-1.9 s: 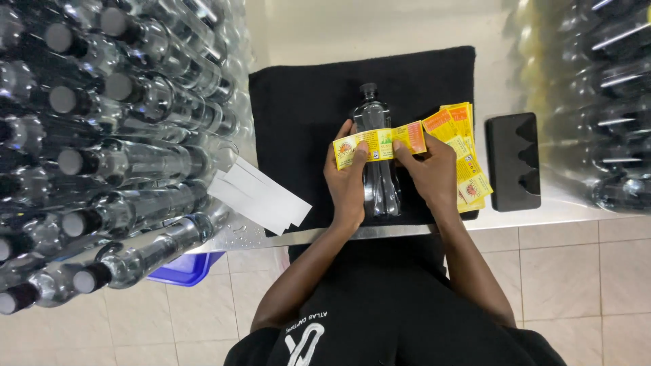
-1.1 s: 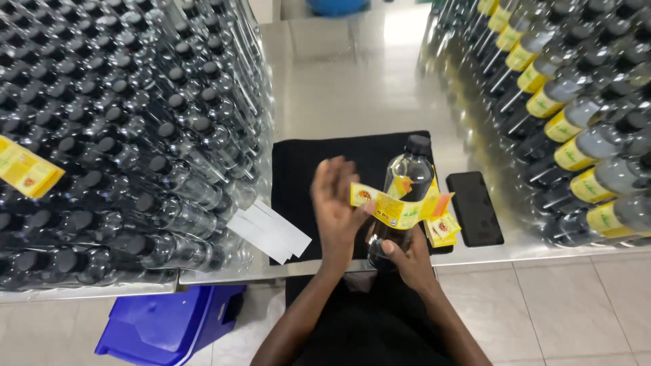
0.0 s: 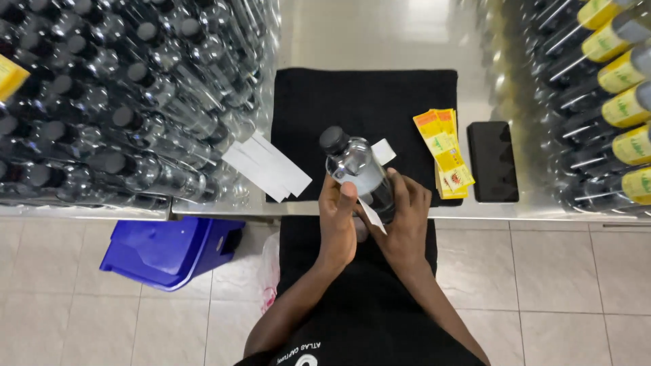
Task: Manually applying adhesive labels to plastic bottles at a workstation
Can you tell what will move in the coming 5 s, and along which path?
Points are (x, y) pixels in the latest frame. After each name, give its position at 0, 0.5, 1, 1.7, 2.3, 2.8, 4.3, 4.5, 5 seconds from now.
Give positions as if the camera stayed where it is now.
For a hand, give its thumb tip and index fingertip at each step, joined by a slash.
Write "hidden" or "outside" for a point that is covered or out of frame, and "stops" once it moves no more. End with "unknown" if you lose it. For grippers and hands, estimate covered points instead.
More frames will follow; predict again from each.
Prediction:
clear plastic bottle with black cap: (359, 177) (365, 176) (373, 169) (382, 157) (389, 148) (386, 150) (369, 225) (373, 230) (407, 213)
yellow adhesive label: (363, 183) (370, 178) (380, 182) (389, 175) (401, 161) (393, 167) (379, 238) (383, 241) (398, 228)
left hand: (354, 184)/(351, 157) (362, 181)/(357, 147) (379, 165)/(371, 120) (377, 133)/(379, 115) (421, 129)/(393, 103) (420, 149)/(397, 123) (396, 251)/(384, 204) (368, 250)/(380, 195) (413, 242)/(379, 165)
right hand: (355, 209)/(392, 169) (357, 208)/(387, 176) (364, 212)/(384, 184) (392, 214)/(382, 177) (396, 195)/(387, 185) (388, 199)/(392, 181) (371, 261)/(408, 233) (370, 266)/(411, 239) (383, 238)/(401, 206)

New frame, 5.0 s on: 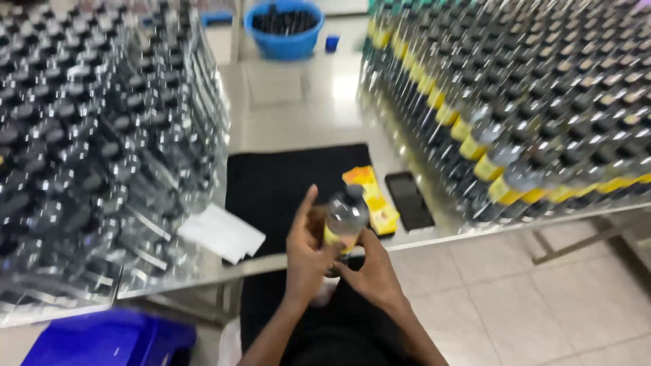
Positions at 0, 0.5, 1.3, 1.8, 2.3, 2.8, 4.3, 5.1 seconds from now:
clear plastic bottle with black cap: (346, 226) (395, 112) (393, 80) (392, 47) (391, 55) hidden hidden hidden
yellow adhesive label: (342, 240) (392, 118) (392, 70) (392, 48) (392, 52) hidden hidden hidden
left hand: (351, 237)/(315, 188) (300, 227)/(293, 211) (287, 244)/(280, 228) unknown
right hand: (333, 258)/(343, 230) (382, 136)/(392, 119) (388, 82)/(408, 73) (378, 64)/(405, 51) (378, 67)/(401, 66) (308, 92)/(322, 101) (301, 188)/(326, 189) (372, 211)/(379, 204)

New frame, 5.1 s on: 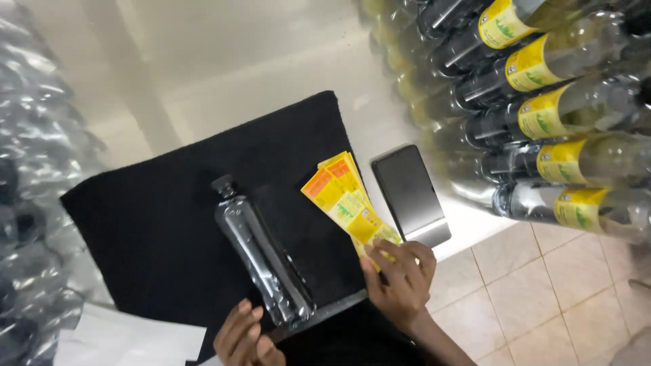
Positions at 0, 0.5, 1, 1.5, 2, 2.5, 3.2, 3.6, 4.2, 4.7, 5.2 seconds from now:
yellow adhesive label: (353, 215) (347, 219) (331, 294) (301, 349) outside outside outside (320, 354) outside (299, 358) (365, 345)
white label backing paper: hidden hidden (323, 350) outside outside outside outside outside outside outside outside
left hand: (263, 345)/(253, 329) (273, 334)/(265, 319) (278, 360)/(247, 303) outside/(248, 363) outside outside outside outside outside outside outside/(26, 353)
right hand: (362, 256)/(373, 249) (361, 245)/(365, 241) (366, 314)/(362, 296) outside/(330, 348) outside outside outside (353, 363)/(363, 341) outside outside outside/(426, 364)

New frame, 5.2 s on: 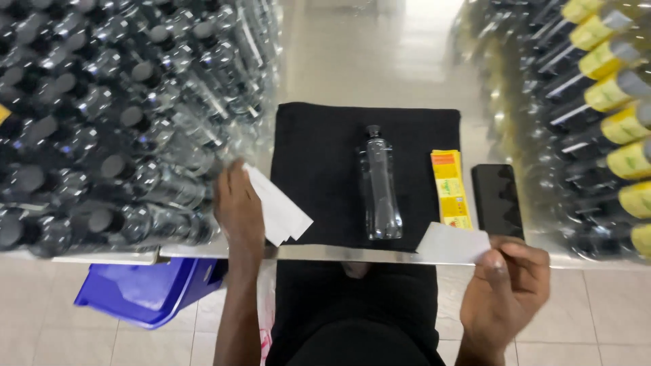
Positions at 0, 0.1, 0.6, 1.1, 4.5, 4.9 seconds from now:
yellow adhesive label: (453, 244) (448, 241) (365, 213) (363, 213) (362, 202) (388, 206)
left hand: (242, 172)/(241, 162) (292, 204)/(306, 200) (360, 222)/(355, 211) (357, 212)/(351, 193) (346, 207)/(337, 194) (364, 207)/(353, 192)
right hand: (491, 254)/(506, 250) (482, 248)/(496, 243) (414, 291)/(419, 266) (427, 269)/(442, 251) (646, 361)/(543, 345) (436, 243)/(404, 232)

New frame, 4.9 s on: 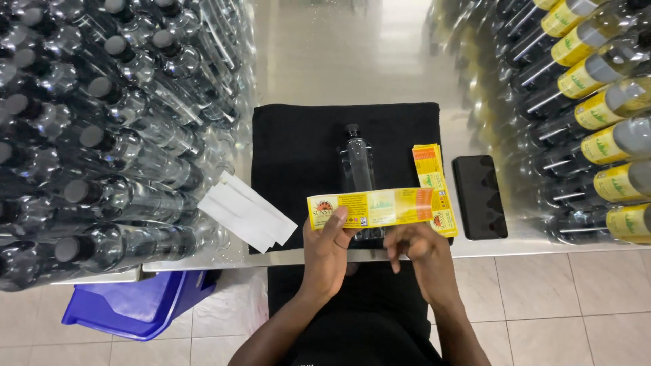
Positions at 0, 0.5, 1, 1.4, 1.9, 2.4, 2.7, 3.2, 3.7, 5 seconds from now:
clear plastic bottle with black cap: (360, 179) (360, 179) (360, 179) (360, 179) (360, 179) (360, 179) (360, 179) (360, 179) (361, 181) (378, 197)
yellow adhesive label: (369, 208) (339, 197) (347, 201) (365, 200) (366, 193) (366, 172) (365, 173) (366, 173) (366, 174) (373, 199)
left hand: (344, 212)/(334, 196) (315, 201)/(309, 197) (322, 204)/(316, 196) (338, 201)/(335, 194) (344, 190)/(336, 183) (345, 166)/(334, 152) (346, 168)/(336, 155) (346, 168)/(336, 155) (345, 170)/(336, 156) (362, 200)/(350, 179)
right hand: (417, 244)/(387, 233) (560, 225)/(538, 205) unknown

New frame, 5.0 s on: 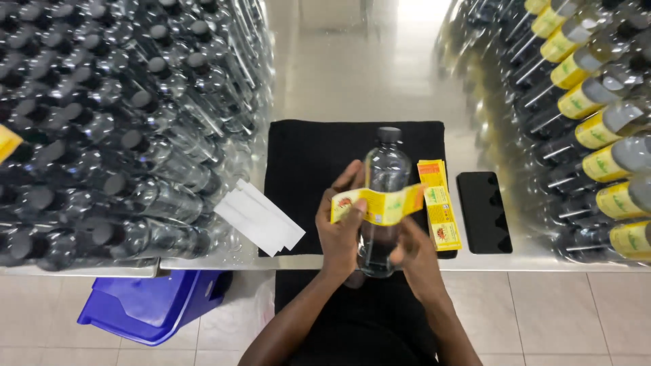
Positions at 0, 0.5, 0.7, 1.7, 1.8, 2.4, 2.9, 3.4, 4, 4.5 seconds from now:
clear plastic bottle with black cap: (384, 203) (412, 221) (408, 223) (372, 247) (373, 247) (373, 229) (374, 245) (369, 242) (371, 243) (374, 238)
yellow adhesive label: (378, 205) (410, 237) (404, 255) (383, 262) (385, 261) (388, 243) (383, 252) (375, 254) (375, 252) (378, 249)
left hand: (367, 203)/(357, 185) (362, 255)/(335, 227) (372, 277)/(369, 257) (328, 248)/(375, 215) (331, 262)/(379, 208) (383, 246)/(353, 185) (399, 252)/(378, 197) (392, 234)/(371, 200) (395, 240)/(375, 208) (413, 269)/(384, 217)
right hand: (388, 251)/(388, 212) (375, 270)/(396, 236) (373, 267)/(403, 240) (371, 267)/(400, 242) (370, 267)/(399, 242) (360, 284)/(381, 248) (374, 299)/(366, 272) (366, 291)/(372, 259) (365, 287)/(387, 251) (374, 279)/(401, 248)

